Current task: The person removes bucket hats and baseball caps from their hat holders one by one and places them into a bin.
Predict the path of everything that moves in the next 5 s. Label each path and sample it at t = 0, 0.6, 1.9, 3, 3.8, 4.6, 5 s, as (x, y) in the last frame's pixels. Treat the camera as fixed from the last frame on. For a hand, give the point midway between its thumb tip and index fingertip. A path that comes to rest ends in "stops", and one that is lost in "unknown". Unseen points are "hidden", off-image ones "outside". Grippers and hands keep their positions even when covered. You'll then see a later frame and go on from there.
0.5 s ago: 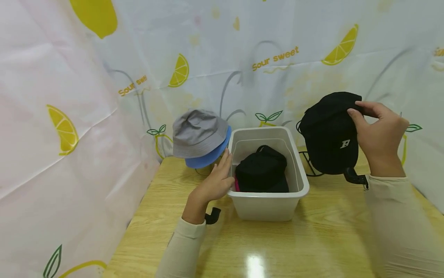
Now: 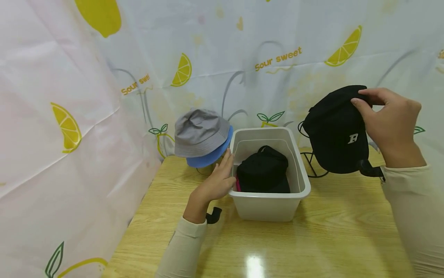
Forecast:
black baseball cap with white letter logo: (336, 130) (330, 123) (279, 125) (267, 150) (263, 163) (261, 169) (261, 170)
right hand: (355, 94) (342, 83) (294, 83) (269, 119) (261, 135) (242, 151) (240, 157)

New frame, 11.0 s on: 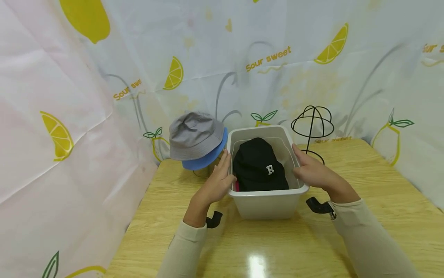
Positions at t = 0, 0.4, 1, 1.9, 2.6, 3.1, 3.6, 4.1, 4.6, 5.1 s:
gray bucket hat: (196, 135) (196, 135) (196, 135) (198, 136) (197, 138) (196, 137) (194, 129) (194, 125) (201, 117) (216, 117)
left hand: (229, 163) (220, 149) (197, 125) (189, 111) (185, 111) (181, 115) (177, 104) (178, 95) (186, 85) (205, 83)

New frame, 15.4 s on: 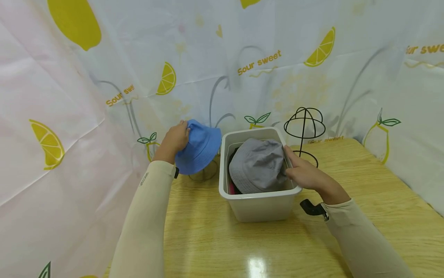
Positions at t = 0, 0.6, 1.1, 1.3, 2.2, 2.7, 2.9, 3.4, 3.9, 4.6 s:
blue bucket hat: (197, 147) (195, 141) (195, 135) (196, 134) (212, 123) (243, 128) (249, 133) (260, 129) (254, 146) (253, 153)
left hand: (184, 124) (180, 116) (183, 110) (186, 108) (201, 93) (222, 97) (231, 101) (239, 97) (233, 118) (244, 141)

